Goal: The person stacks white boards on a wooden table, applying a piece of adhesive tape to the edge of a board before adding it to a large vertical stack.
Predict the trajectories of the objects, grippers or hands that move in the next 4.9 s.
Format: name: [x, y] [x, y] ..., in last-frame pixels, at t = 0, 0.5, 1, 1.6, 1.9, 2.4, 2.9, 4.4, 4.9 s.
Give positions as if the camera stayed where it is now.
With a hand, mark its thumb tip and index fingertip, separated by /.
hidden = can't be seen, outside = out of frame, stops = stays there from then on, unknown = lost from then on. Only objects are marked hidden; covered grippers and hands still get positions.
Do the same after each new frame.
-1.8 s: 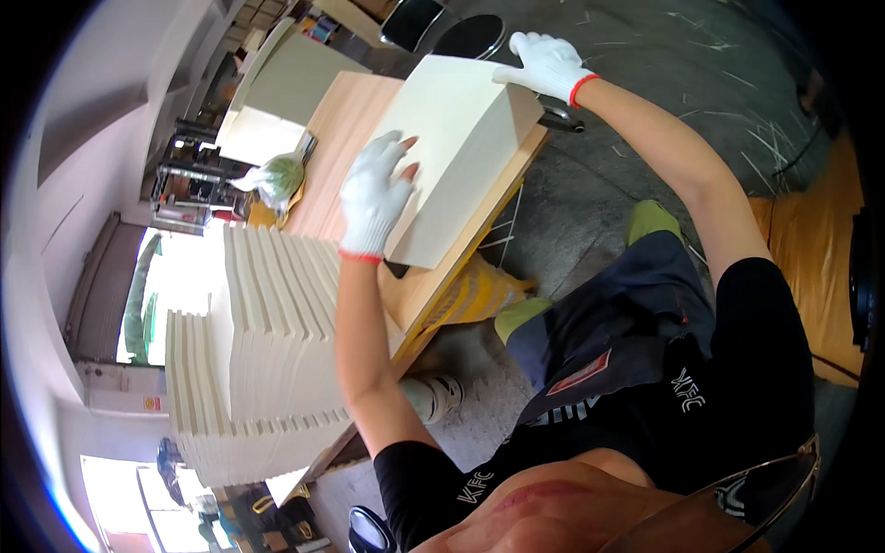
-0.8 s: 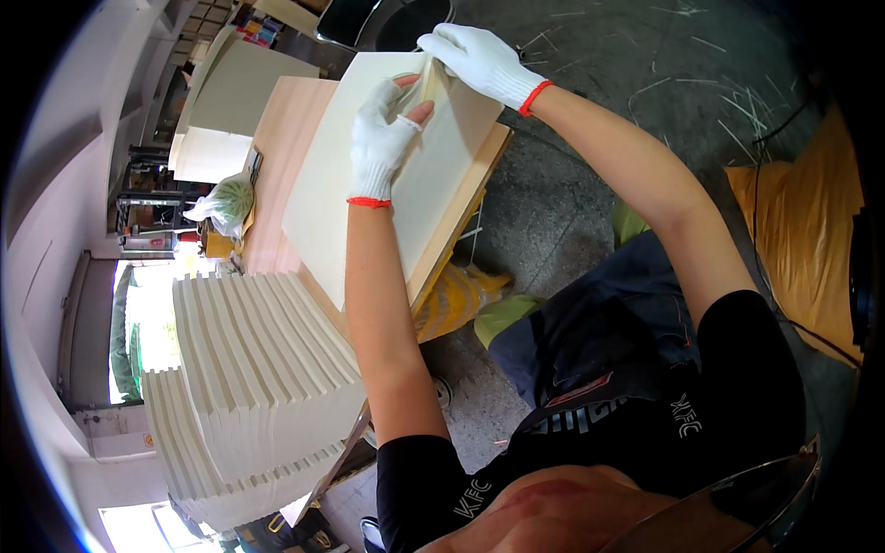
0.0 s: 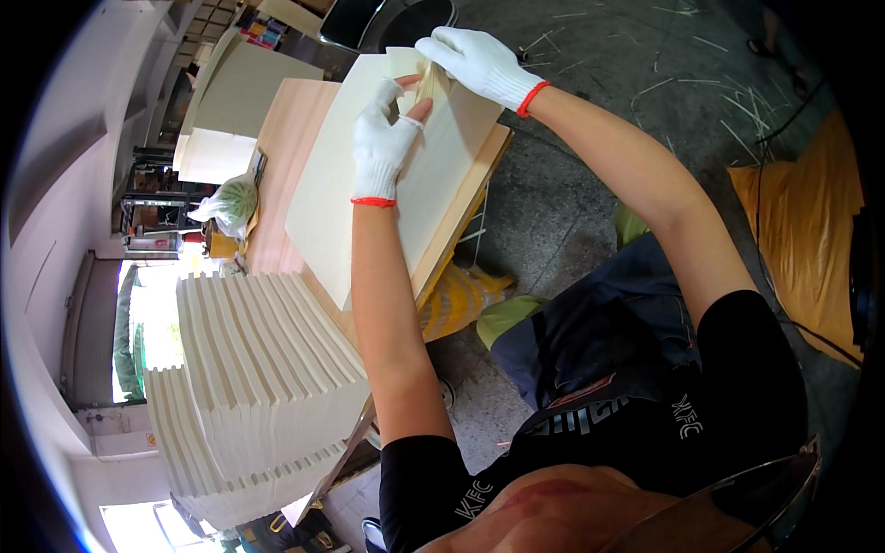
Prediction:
left hand: [426, 104]/[417, 83] [420, 99]/[414, 83] [407, 98]/[413, 77] [407, 95]/[413, 79] [423, 98]/[416, 85] [431, 100]/[415, 84] [419, 96]/[415, 81] [420, 97]/[414, 76] [430, 100]/[418, 80]

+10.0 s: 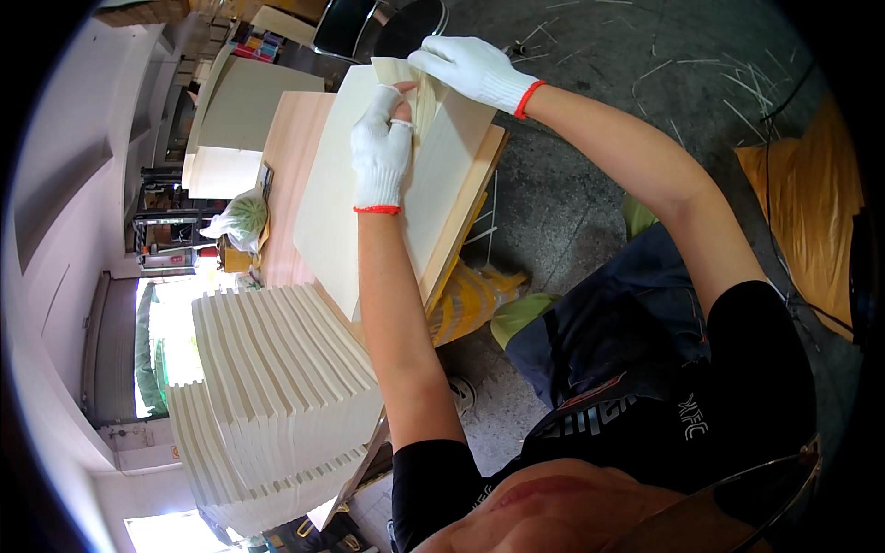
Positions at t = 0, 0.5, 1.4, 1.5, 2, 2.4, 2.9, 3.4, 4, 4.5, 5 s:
batch of white paper sheets: [359, 177] [358, 176] [359, 176] [360, 176] [358, 176] [360, 177] [360, 177] [359, 176] [361, 177] [356, 175] [305, 154]
left hand: [416, 107]/[409, 83] [419, 108]/[409, 89] [415, 107]/[406, 84] [413, 108]/[410, 83] [414, 105]/[412, 91] [428, 109]/[411, 91] [418, 108]/[414, 92] [413, 102]/[411, 88] [426, 113]/[416, 92] [420, 136]/[387, 96] [301, 142]/[292, 145]
right hand: [418, 60]/[427, 64] [419, 61]/[430, 66] [418, 62]/[437, 61] [438, 75]/[462, 62] [420, 62]/[422, 64] [423, 62]/[430, 65] [421, 59]/[432, 65] [419, 63]/[432, 68] [422, 63]/[441, 58] [453, 149]/[423, 111] [451, 139]/[418, 113]

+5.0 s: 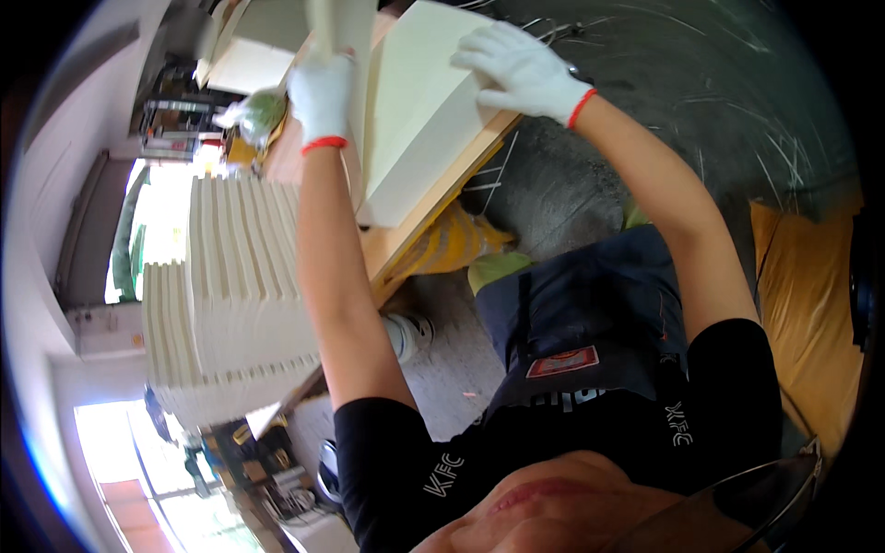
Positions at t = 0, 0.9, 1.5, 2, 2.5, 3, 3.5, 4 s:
batch of white paper sheets: [346, 62] [235, 178] [225, 162] [277, 90] [160, 262] [195, 283] stops
left hand: [347, 50]/[335, 51] [187, 208]/[182, 193] [124, 183]/[125, 173] [135, 153]/[83, 160] [131, 344]/[126, 333] [200, 354]/[189, 342] [208, 360]/[195, 348] [208, 362]/[195, 349]
right hand: [485, 87]/[464, 56] [367, 230]/[349, 184] [267, 218]/[241, 148] [247, 77]/[225, 14] [118, 227]/[107, 218] [198, 297]/[178, 258] [196, 299]/[194, 275] [193, 293]/[191, 282]

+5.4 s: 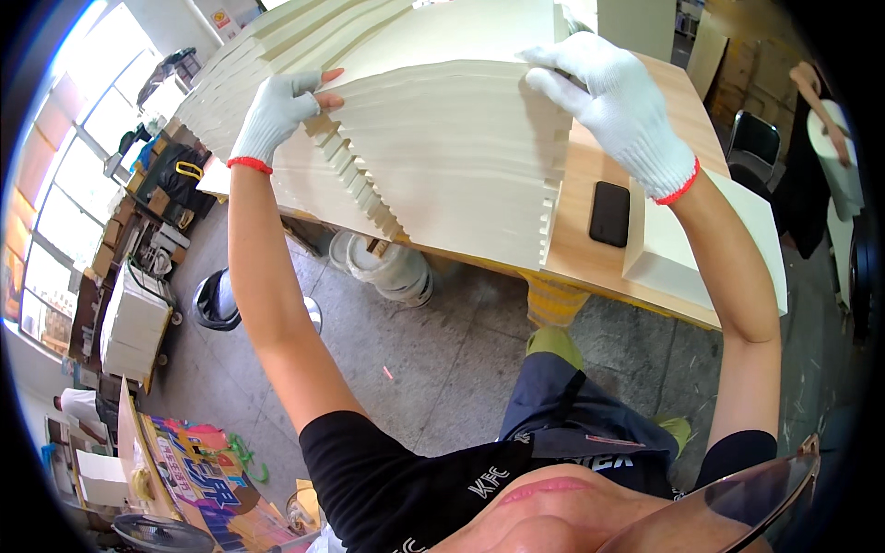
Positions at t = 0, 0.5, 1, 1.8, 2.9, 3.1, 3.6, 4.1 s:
batch of white paper sheets: [442, 41] [443, 42] [658, 71] stops
left hand: [333, 100]/[331, 87] [333, 103]/[299, 109] [309, 114]/[311, 77] [751, 262]/[756, 260] [759, 274]/[773, 269] [758, 286]/[768, 273] [770, 270]/[780, 267] [762, 284]/[773, 271]
right hand: [539, 74]/[529, 57] [534, 78]/[524, 56] [514, 122]/[517, 72] [777, 283]/[784, 281] [790, 279]/[777, 285] stops

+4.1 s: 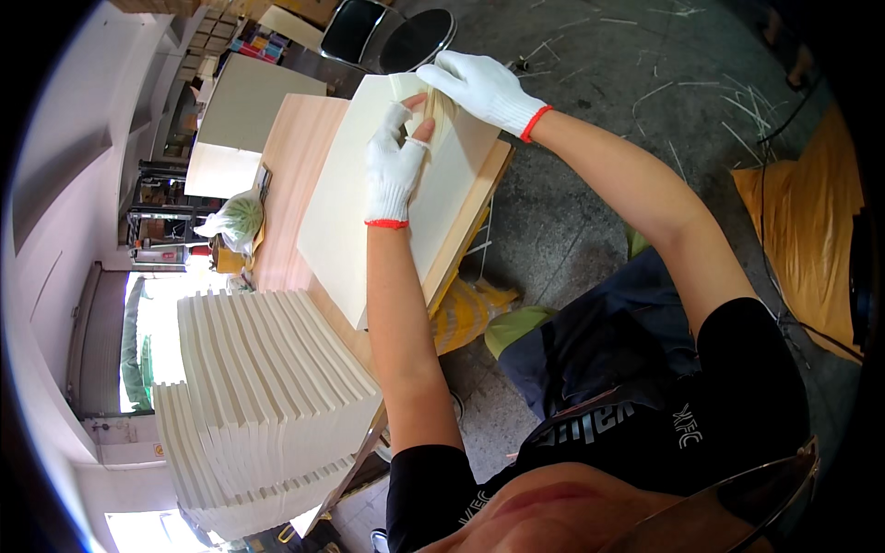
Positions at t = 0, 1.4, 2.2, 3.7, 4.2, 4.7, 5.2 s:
left hand: [434, 122]/[423, 98] [440, 129]/[427, 109] [421, 117]/[418, 97] [412, 122]/[418, 101] [418, 120]/[421, 105] [439, 124]/[424, 106] [414, 116]/[410, 95]
right hand: [428, 72]/[447, 81] [432, 73]/[448, 82] [430, 78]/[448, 85] [453, 91]/[480, 81] [420, 75]/[438, 82] [433, 71]/[440, 80] [428, 76]/[441, 85]

